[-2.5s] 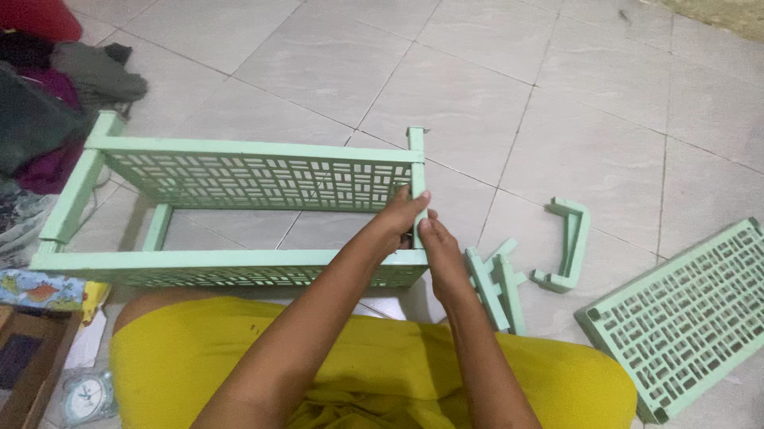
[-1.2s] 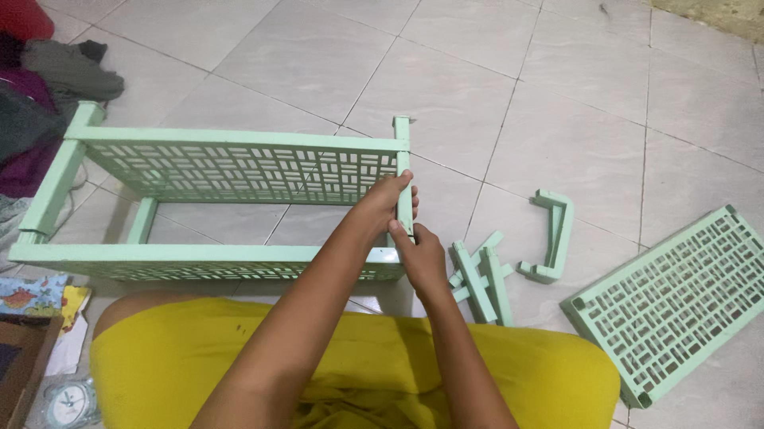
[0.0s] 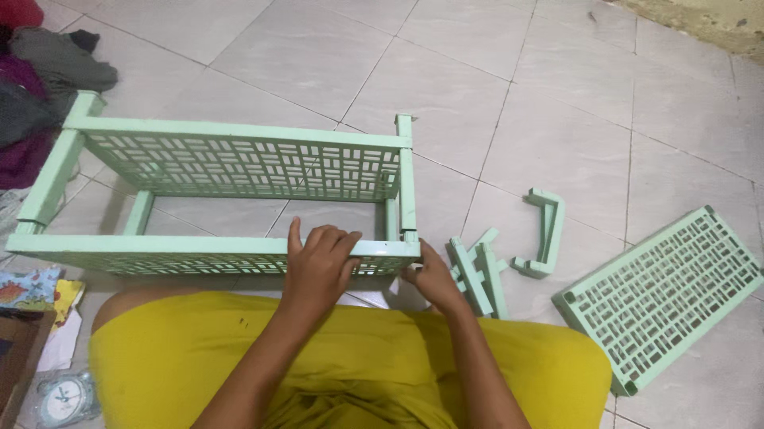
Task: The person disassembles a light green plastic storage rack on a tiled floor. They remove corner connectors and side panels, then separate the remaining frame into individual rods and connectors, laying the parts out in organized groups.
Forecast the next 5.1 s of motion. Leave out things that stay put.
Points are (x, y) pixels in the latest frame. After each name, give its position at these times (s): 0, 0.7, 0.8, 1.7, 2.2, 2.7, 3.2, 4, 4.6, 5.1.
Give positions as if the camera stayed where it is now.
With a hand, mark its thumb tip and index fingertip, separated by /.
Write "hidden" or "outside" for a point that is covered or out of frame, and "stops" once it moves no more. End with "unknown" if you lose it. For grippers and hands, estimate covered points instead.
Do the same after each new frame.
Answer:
green lattice shelf panel: (217, 256) (206, 199) (209, 187) (252, 121) (320, 109) (343, 151) (345, 154) (349, 146) (362, 148) (358, 150)
green rack base shelf with feet: (245, 160) (250, 129) (251, 125) (220, 199) (230, 165) (245, 146) (250, 149) (253, 146) stops
green square plastic rod: (138, 214) hidden hidden (119, 108) (188, 18) (271, 21) (283, 25) (284, 23) (291, 25) (298, 24)
green square plastic rod: (392, 220) hidden hidden hidden (310, 239) (299, 256) (312, 260) (309, 265) stops
left hand: (357, 262)/(359, 235) (343, 277)/(349, 273) (342, 288)/(349, 285) (353, 259)/(338, 238) (349, 237)/(332, 209) (351, 269)/(336, 249) (345, 277)/(336, 255) (365, 278)/(357, 252) (376, 271)/(357, 248) (370, 278)/(345, 260)
right hand: (402, 271)/(402, 244) (376, 223)/(379, 224) (375, 214)/(378, 222) (391, 181)/(367, 189) (401, 210)/(372, 241) (408, 243)/(400, 250) (363, 250)/(355, 223) (365, 273)/(385, 220) (386, 266)/(401, 220) (371, 280)/(395, 214)

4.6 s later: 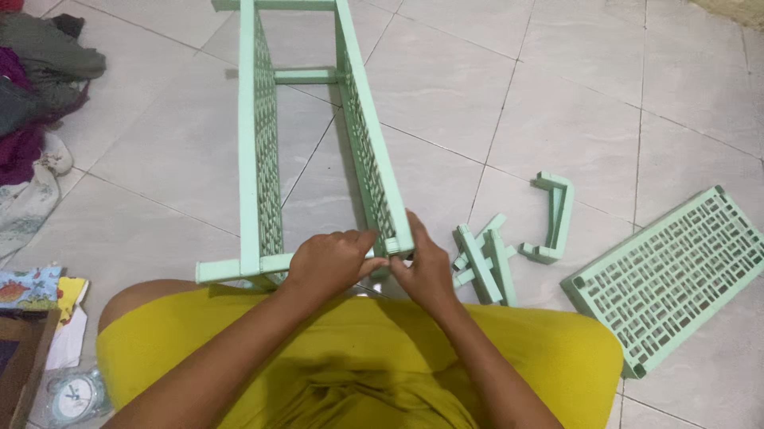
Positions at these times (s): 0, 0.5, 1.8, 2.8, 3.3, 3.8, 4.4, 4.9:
green lattice shelf panel: (369, 137) (364, 139) (369, 168) (282, 219) (243, 241) (236, 237) (241, 238) (237, 252)
green rack base shelf with feet: (258, 137) (258, 135) (289, 111) (289, 129) (270, 147) (265, 146) (261, 144) (267, 129)
green square plastic rod: (294, 5) (301, 4) (436, 45) (453, 144) (436, 184) (434, 179) (436, 179) (431, 174)
green square plastic rod: (316, 259) (312, 258) (192, 190) (116, 156) (82, 163) (86, 156) (103, 152) (113, 125)
left hand: (385, 264)/(365, 241) (379, 271)/(353, 253) (281, 214)/(300, 177) (341, 203)/(354, 184) (389, 224)/(376, 197) (443, 204)/(430, 192) (442, 201)/(428, 191) (439, 190)/(424, 179)
right hand: (394, 258)/(409, 211) (379, 273)/(403, 205) (419, 253)/(433, 220) (453, 248)/(452, 233) (447, 225)/(432, 232) (437, 220)/(432, 231) (437, 222)/(430, 211) (425, 234)/(420, 218)

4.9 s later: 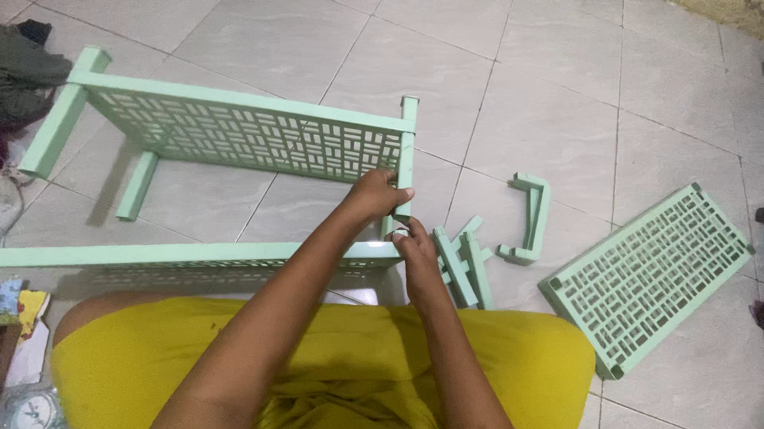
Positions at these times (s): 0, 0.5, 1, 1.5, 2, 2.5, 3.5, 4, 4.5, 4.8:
green lattice shelf panel: (201, 260) (190, 263) (176, 289) (160, 277) (200, 144) (519, 138) (719, 242) (686, 272) (699, 273) (678, 281)
green rack base shelf with feet: (245, 131) (259, 143) stops
green square plastic rod: (54, 131) (39, 148) (39, 148) (39, 148) (39, 148) hidden hidden hidden hidden hidden
left hand: (412, 192)/(399, 180) (355, 244)/(349, 213) (315, 298)/(315, 282) (325, 286)/(329, 266) (366, 267)/(391, 241) (422, 254)/(406, 201) (550, 271)/(556, 252) (553, 283)/(556, 267) (560, 281)/(565, 264) (554, 265)/(559, 250)
right hand: (397, 238)/(395, 220) (394, 249)/(400, 221) (367, 297)/(372, 275) (370, 286)/(383, 269) (413, 270)/(422, 260) (549, 266)/(535, 268) (666, 347)/(645, 339) (660, 356)/(641, 350) (686, 353)/(695, 348) (624, 299)/(628, 286)

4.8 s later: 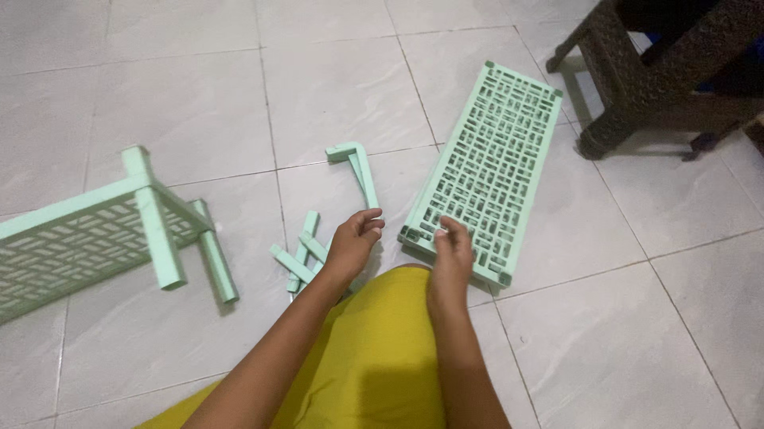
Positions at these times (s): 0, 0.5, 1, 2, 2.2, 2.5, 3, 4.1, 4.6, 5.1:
green rack base shelf with feet: (66, 244) (66, 244) (66, 244) (32, 261) (42, 264) (41, 264) (46, 261) (68, 295) (65, 299) (61, 297)
green square plastic rod: (159, 238) (159, 238) (159, 238) (183, 258) (190, 276) (207, 274) (203, 274) (231, 268) (228, 274) (276, 286)
left hand: (375, 231)/(378, 212) (297, 235)/(299, 207) (193, 258)/(167, 222) (189, 294)/(175, 265) (196, 315)/(182, 281) (164, 299)/(133, 265) (160, 231)/(142, 207) (175, 235)/(158, 221) stops
right hand: (440, 232)/(441, 218) (321, 247)/(319, 233) (258, 271)/(253, 257) (220, 271)/(219, 261) (221, 259)/(218, 249) (213, 239)/(205, 247) (191, 222)/(163, 237) (189, 218)/(194, 238) (185, 222)/(191, 243) (210, 237)/(230, 243)

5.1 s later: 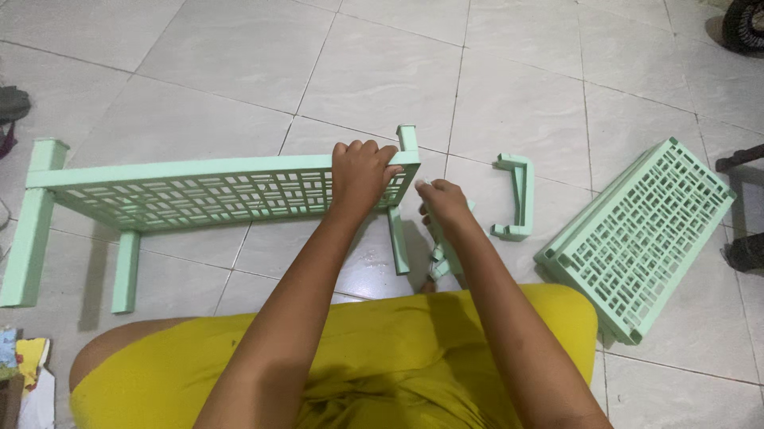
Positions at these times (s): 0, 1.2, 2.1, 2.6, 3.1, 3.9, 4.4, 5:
green rack base shelf with feet: (227, 191) (221, 193) (245, 192) (260, 160) (323, 156) (340, 173) (333, 165) (329, 161)
green square plastic rod: (446, 244) (461, 255) stops
green square plastic rod: (27, 247) (13, 247) outside (120, 273) (219, 281) (266, 308) (263, 305) (269, 299)
left hand: (401, 171)/(392, 153) (369, 182)/(378, 148) (110, 193)/(102, 166) (151, 182)/(137, 160) (248, 197)/(232, 187) (241, 207)/(243, 212) (236, 208)/(236, 216) (236, 203)/(236, 213)
right hand: (419, 183)/(420, 195) (407, 214)/(412, 208) (299, 230)/(305, 223) (293, 233)/(298, 225) (290, 232)/(294, 227) (238, 261)/(236, 280) (231, 259)/(240, 277) (233, 255)/(242, 275)

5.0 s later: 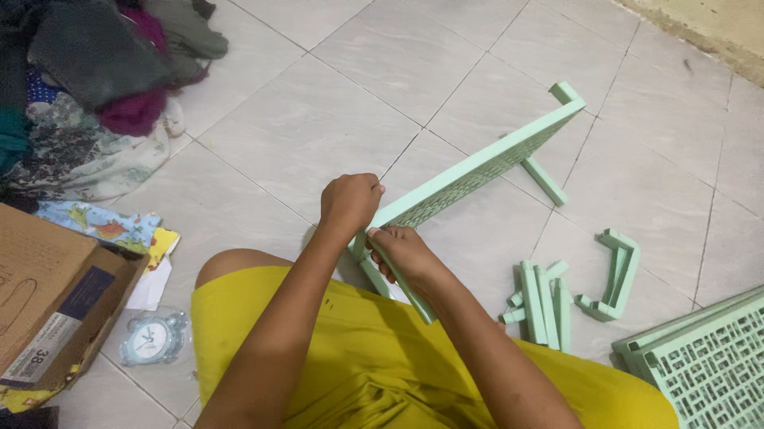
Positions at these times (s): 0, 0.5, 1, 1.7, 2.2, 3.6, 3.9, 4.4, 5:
green rack base shelf with feet: (472, 176) (470, 168) (474, 172) (475, 180) (475, 180) (466, 169) (484, 151) (506, 127) (431, 139)
green square plastic rod: (402, 280) (416, 279) (432, 279) (554, 302) (577, 303) (566, 307) stops
left hand: (381, 187)/(374, 194) (383, 182)/(376, 192) (381, 180)/(376, 189) (501, 287)/(509, 275) (502, 296)/(493, 299) (355, 269)/(344, 262) (364, 266)/(359, 256) (375, 261)/(377, 250) (375, 257)/(374, 247)
right hand: (370, 230)/(370, 250) (377, 229)/(380, 251) (392, 241)/(395, 254) (500, 294)/(501, 289) (530, 289)/(531, 272) (372, 286)/(380, 269) (386, 263)/(397, 250) (408, 213)/(419, 201) (496, 205)/(473, 208)

